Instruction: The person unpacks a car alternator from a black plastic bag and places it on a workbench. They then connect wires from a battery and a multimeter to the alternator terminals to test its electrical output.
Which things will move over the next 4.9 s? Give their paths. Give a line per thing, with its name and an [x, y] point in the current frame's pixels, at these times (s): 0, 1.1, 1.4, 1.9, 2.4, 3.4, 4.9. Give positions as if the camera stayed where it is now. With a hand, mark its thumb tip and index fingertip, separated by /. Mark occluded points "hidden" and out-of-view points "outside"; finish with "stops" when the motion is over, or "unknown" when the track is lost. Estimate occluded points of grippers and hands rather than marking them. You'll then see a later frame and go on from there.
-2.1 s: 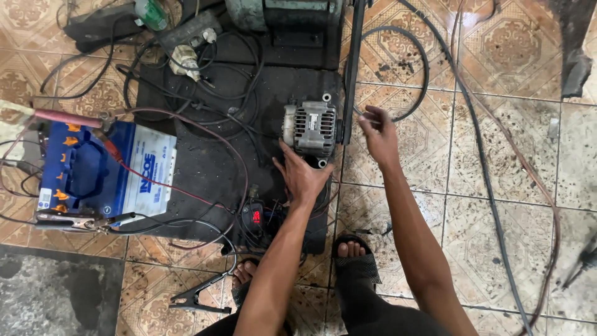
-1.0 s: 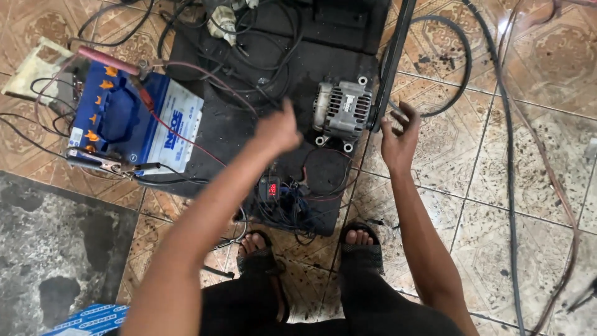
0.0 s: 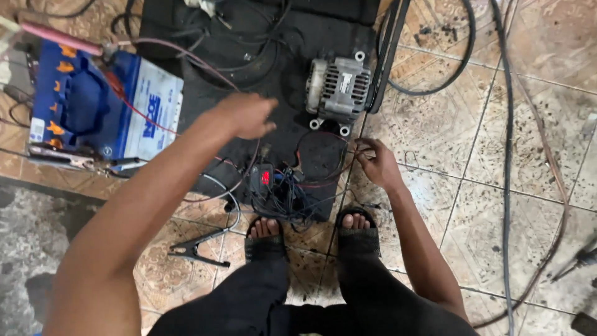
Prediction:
silver car alternator: [339, 90] [339, 90] [339, 90] [339, 90] [339, 90] [334, 91] [327, 93]
bare metal alligator clip: [362, 149] [390, 178] [338, 169] [318, 167] [302, 150] [306, 134] [297, 139]
left hand: [272, 126]/[272, 109] [282, 140]/[281, 131] [322, 157]/[312, 163] [326, 179]/[313, 174] [310, 158]/[292, 172] [301, 153]/[298, 160] [293, 160]/[295, 150]
right hand: [353, 153]/[355, 141] [397, 176]/[394, 166] [353, 149]/[341, 160] [326, 157]/[301, 148] [333, 161]/[309, 153] [324, 65]/[332, 52] [323, 70]/[331, 61]

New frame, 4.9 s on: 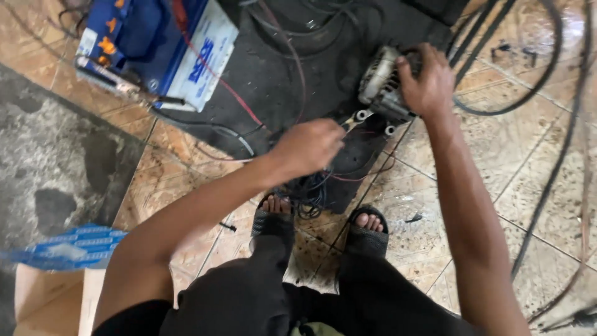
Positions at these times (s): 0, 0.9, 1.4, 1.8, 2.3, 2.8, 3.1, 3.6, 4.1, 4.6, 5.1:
red-handled alligator clip: hidden [347, 144] [372, 130] [374, 126] [482, 140] [406, 145] [384, 152] [380, 155] [392, 152] [362, 41] [311, 38]
left hand: [342, 144]/[344, 134] [340, 161]/[337, 156] [372, 158]/[370, 156] [344, 179]/[333, 170] [498, 143]/[474, 160] [406, 153]/[409, 149] [377, 166]/[389, 156] [367, 160]/[376, 153] [356, 149]/[411, 127] [366, 49]/[367, 52] [322, 20]/[324, 18]

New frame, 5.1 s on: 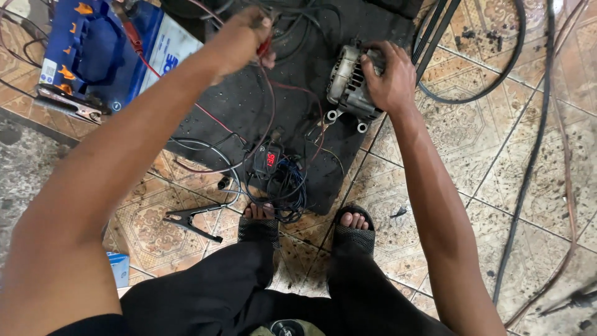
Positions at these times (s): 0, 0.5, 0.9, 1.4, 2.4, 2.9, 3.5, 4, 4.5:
red-handled alligator clip: [265, 43] [294, 44] [324, 40] [360, 21] outside [376, 27] outside outside outside
left hand: [268, 24]/[273, 22] [306, 62]/[284, 61] [326, 48]/[311, 48] [352, 9]/[340, 23] outside unknown
right hand: [363, 56]/[367, 46] [364, 55]/[366, 47] [362, 52]/[368, 44] [364, 51]/[368, 44] outside [399, 44]/[381, 51] [379, 0]/[385, 14] outside [364, 5]/outside

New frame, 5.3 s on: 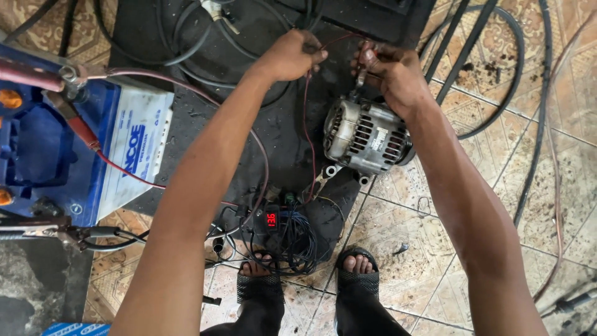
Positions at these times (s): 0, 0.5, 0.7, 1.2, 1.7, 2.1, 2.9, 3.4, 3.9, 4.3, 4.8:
digital voltmeter with tangled wires: [271, 220] [271, 220] [271, 220] [271, 220] [271, 220] [269, 222] [268, 219] [267, 218] [267, 210] [246, 200] [245, 144]
green connector plug: hidden hidden hidden hidden hidden [297, 209] [295, 209] [294, 196] [279, 171] [261, 169] [248, 154]
left hand: [326, 54]/[322, 49] [322, 62]/[316, 60] [310, 76]/[298, 81] [278, 122]/[272, 120] [285, 191]/[273, 187] [301, 209]/[278, 216] [292, 220]/[285, 220] [294, 204]/[288, 192] [272, 177]/[278, 172] [251, 179]/[257, 164] [238, 166]/[246, 158]
right hand: [367, 66]/[362, 55] [364, 65]/[372, 45] [363, 79]/[387, 50] [349, 197]/[342, 197] [295, 227]/[305, 228] [286, 241]/[291, 233] [285, 247]/[290, 236] [301, 255]/[301, 242] [313, 244]/[305, 237] [250, 265]/[244, 232] [245, 211]/[252, 177]

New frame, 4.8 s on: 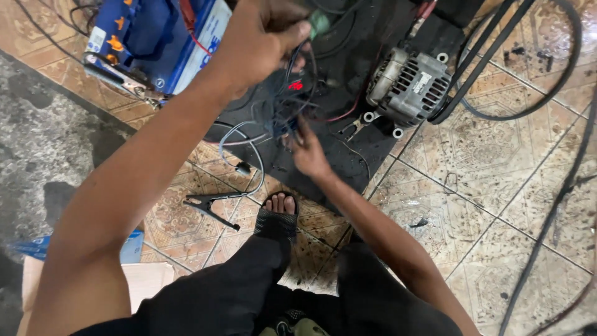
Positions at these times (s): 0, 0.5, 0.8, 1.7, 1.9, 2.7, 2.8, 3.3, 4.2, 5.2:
silver car alternator: [409, 87] [409, 87] [409, 87] [405, 81] [403, 85] [402, 80] [402, 81] [403, 83] [404, 81] [405, 74]
digital voltmeter with tangled wires: [295, 88] [295, 101] stops
green connector plug: [318, 23] [339, 60] [368, 43] [375, 35] [377, 42] [382, 47] [382, 46] [384, 50] [392, 52] [390, 56]
left hand: [308, 32]/[314, 30] [345, 62]/[339, 65] [370, 47]/[371, 38] [375, 43]/[378, 32] [376, 47]/[381, 39] [373, 52]/[382, 51] [373, 51]/[379, 49] [384, 54]/[381, 50] stops
right hand: [285, 137]/[296, 112] [345, 179]/[337, 175] [424, 83]/[425, 76] [384, 82]/[416, 44] [387, 83]/[419, 46] [390, 73]/[417, 41] [390, 73]/[417, 41] [388, 79]/[419, 44] [389, 77]/[419, 43] [390, 64]/[419, 38]

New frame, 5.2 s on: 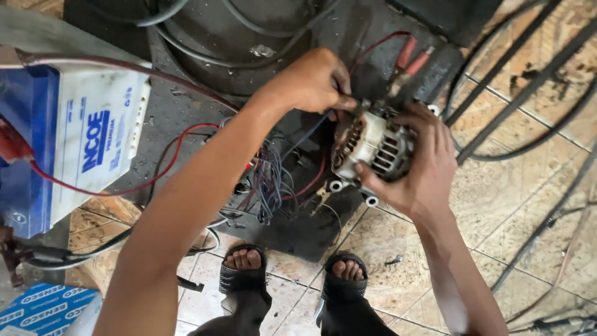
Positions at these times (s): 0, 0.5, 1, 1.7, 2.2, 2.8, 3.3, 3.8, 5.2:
silver car alternator: [378, 149] [380, 173] [378, 162] [378, 156] [377, 168] [377, 153] [376, 169] [381, 175] [384, 171]
left hand: [355, 107]/[346, 98] [396, 167]/[370, 159] [379, 223]/[347, 187] [378, 200]/[355, 187] [383, 209]/[360, 203] [380, 196]/[357, 189] [379, 220]/[360, 204] outside/[225, 38] unknown
right hand: [355, 165]/[397, 120] [348, 196]/[404, 122] [352, 195]/[411, 119] [351, 192]/[400, 121] [350, 199]/[397, 132] [355, 183]/[392, 125] [345, 212]/[406, 135] [345, 194]/[408, 121] [349, 192]/[408, 138]

